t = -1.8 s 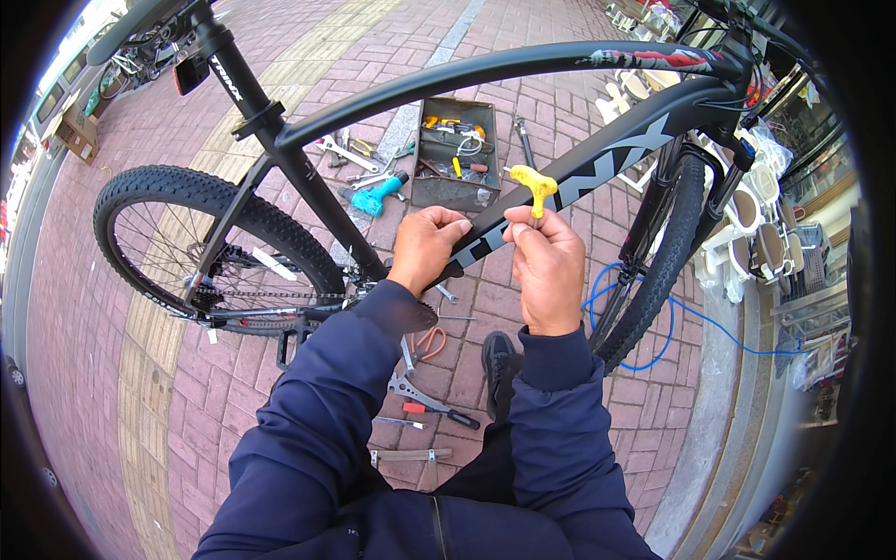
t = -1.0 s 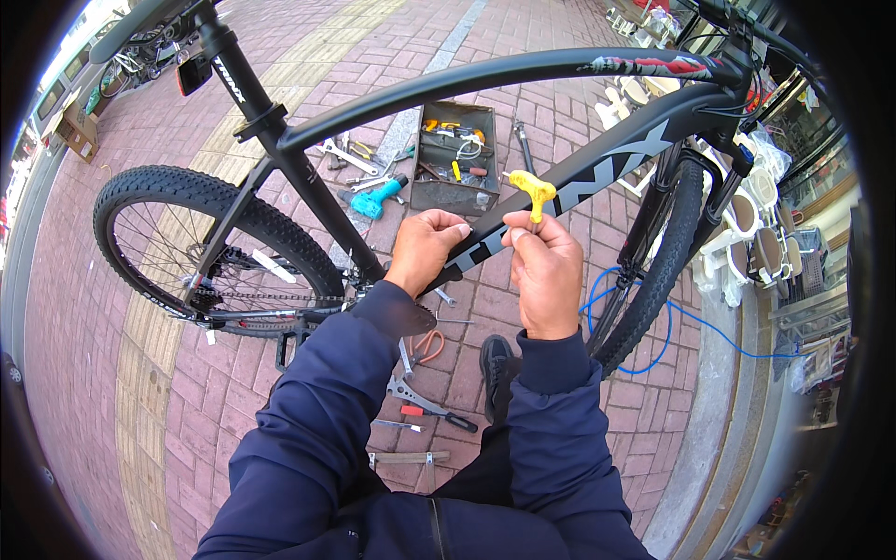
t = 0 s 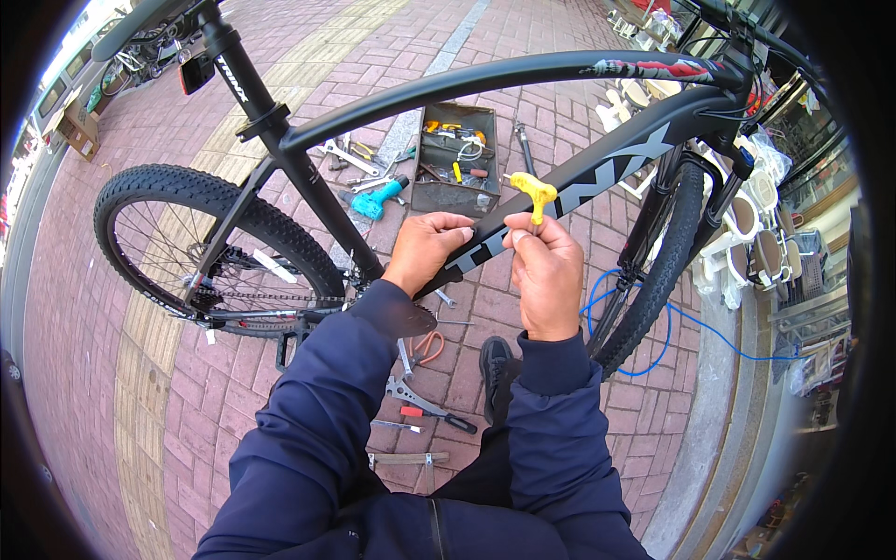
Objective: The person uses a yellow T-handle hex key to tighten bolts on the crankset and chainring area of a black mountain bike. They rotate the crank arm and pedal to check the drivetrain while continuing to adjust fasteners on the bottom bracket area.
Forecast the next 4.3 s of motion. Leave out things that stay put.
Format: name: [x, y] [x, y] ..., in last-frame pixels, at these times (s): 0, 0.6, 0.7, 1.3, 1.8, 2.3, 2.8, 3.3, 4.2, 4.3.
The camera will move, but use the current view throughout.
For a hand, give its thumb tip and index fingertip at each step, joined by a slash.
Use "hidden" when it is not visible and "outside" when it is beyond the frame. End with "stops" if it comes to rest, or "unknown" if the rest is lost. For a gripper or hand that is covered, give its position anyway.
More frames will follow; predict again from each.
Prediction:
yellow T-handle hex key: [536, 190] [536, 192] [536, 192] [536, 192] [532, 191] [527, 192] [532, 192] [531, 193] [513, 189] [508, 191]
left hand: [468, 231]/[471, 228] [468, 231]/[467, 233] [467, 233]/[465, 234] [471, 232]/[468, 228] [470, 231]/[468, 224] [467, 238]/[465, 234] [472, 232]/[472, 228] [468, 230]/[470, 226] [422, 245]/[430, 238] [425, 241]/[433, 238]
right hand: [517, 229]/[508, 216] [517, 230]/[508, 217] [518, 235]/[507, 221] [516, 236]/[508, 221] [514, 234]/[505, 220] [511, 231]/[502, 220] [515, 231]/[506, 220] [514, 230]/[505, 219] [497, 232]/[486, 222] [489, 234]/[482, 223]

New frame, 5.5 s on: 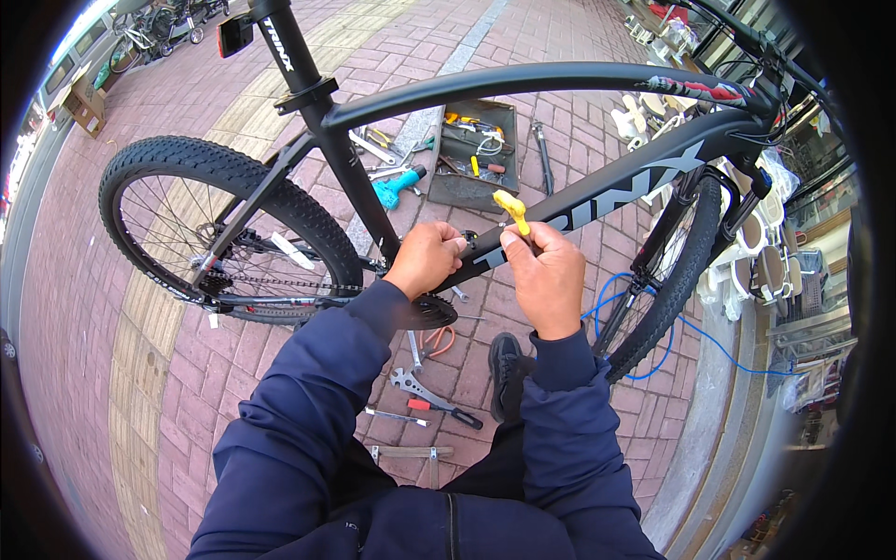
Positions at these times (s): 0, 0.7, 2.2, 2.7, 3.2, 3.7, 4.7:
yellow T-handle hex key: [512, 209] [513, 210] [504, 219] [503, 219] [508, 216] [512, 214] [570, 208]
left hand: [463, 243]/[461, 249] [466, 243]/[462, 251] [466, 241]/[461, 247] [466, 242]/[462, 245] [465, 244]/[461, 246] [466, 246]/[467, 239] [478, 243]/[480, 241]

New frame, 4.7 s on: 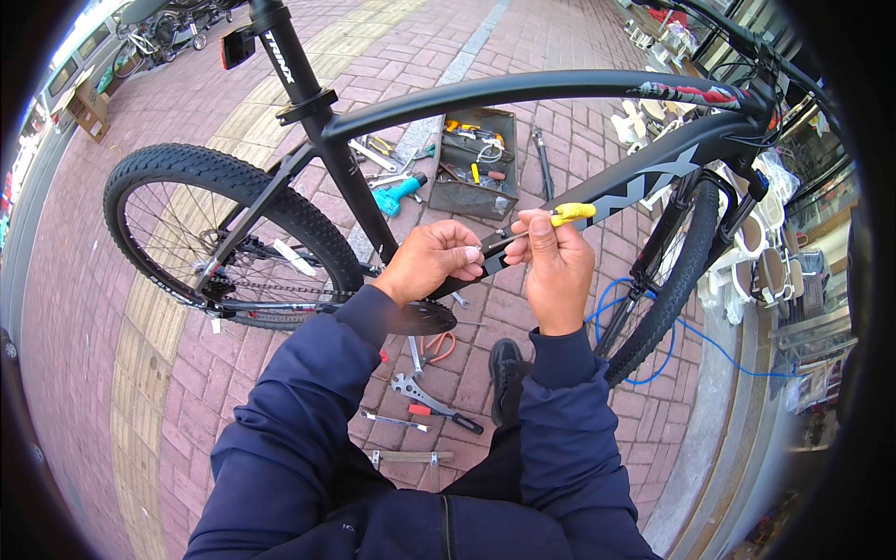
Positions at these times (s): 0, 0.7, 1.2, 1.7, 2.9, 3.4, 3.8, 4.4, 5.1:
yellow T-handle hex key: [566, 214] [530, 227] [493, 206] [475, 207] [370, 254] [386, 228] [394, 228] [414, 200] [415, 206]
left hand: [476, 250]/[478, 248] [474, 266]/[477, 259] [470, 257]/[473, 249] [473, 255]/[474, 245] [442, 258]/[438, 255] [451, 260]/[447, 259] [463, 261]/[458, 261] [471, 257]/[468, 253] [472, 254]/[465, 252]
right hand: [536, 215]/[519, 214] [495, 229]/[489, 230] [479, 224]/[474, 219] [470, 223]/[469, 218] [399, 267]/[411, 248] [419, 238]/[422, 237] [422, 236]/[433, 237] [435, 227]/[444, 223] [441, 228]/[446, 224]

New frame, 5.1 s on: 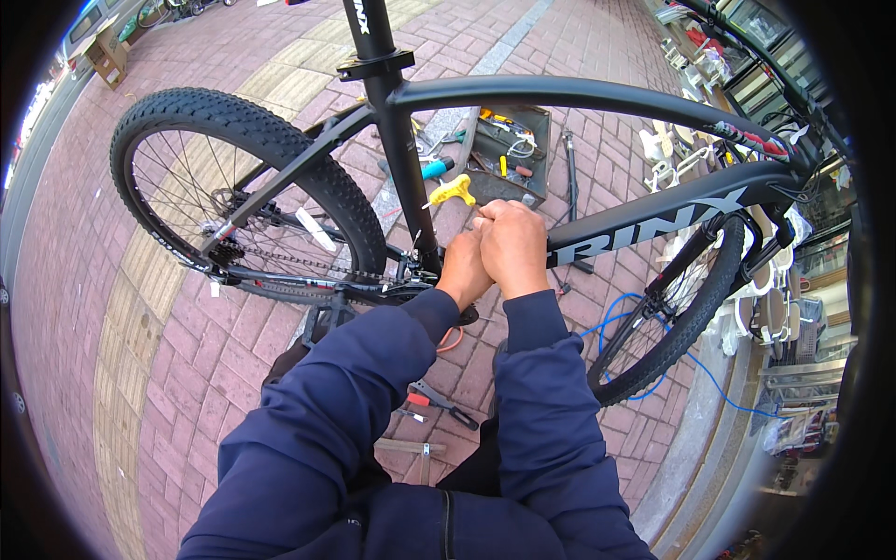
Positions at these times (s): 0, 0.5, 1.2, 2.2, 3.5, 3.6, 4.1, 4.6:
yellow T-handle hex key: [454, 192] [454, 197] [483, 220] [534, 239] [578, 208] [578, 205] [574, 201] [566, 202]
left hand: [503, 251]/[495, 247] [500, 255]/[492, 247] [498, 246]/[497, 248] [495, 242]/[489, 248] [489, 249]/[489, 244] [494, 249]/[496, 244] [497, 237]/[495, 238] [484, 247]/[482, 244]
right hand: [478, 219]/[483, 216] [475, 225]/[479, 222] [494, 256]/[496, 246] [538, 276]/[542, 272] [572, 250]/[573, 243] [573, 251]/[573, 246] [571, 248]/[572, 241] [565, 248]/[568, 243]

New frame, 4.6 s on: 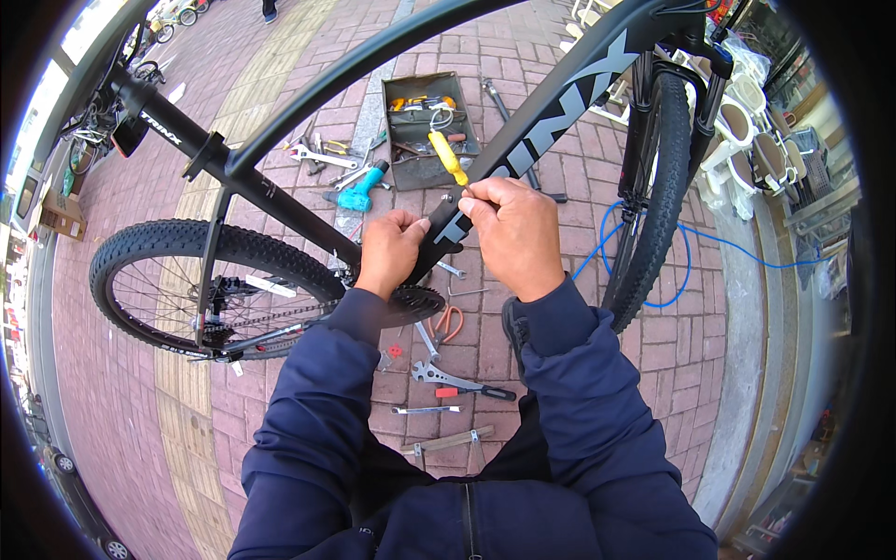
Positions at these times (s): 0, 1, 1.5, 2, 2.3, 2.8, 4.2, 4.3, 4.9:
yellow T-handle hex key: [448, 157] [448, 158] [447, 158] [447, 158] [447, 157] [446, 158] [478, 137] stops
small metal bolt: hidden hidden [427, 226] [426, 226] [425, 228] hidden [439, 199] hidden hidden
left hand: [420, 232]/[419, 230] [420, 230]/[423, 228] [421, 229]/[424, 228] [427, 224]/[426, 223] [426, 222]/[427, 222] [420, 232]/[422, 232] [447, 196]/[447, 194] [438, 192]/[433, 192] [447, 188]/[446, 193]
right hand: [469, 201]/[472, 194] [469, 202]/[470, 193] [469, 200]/[470, 194] [468, 200]/[471, 194] [470, 201]/[471, 193] [468, 201]/[471, 194] [494, 187]/[495, 181] stops

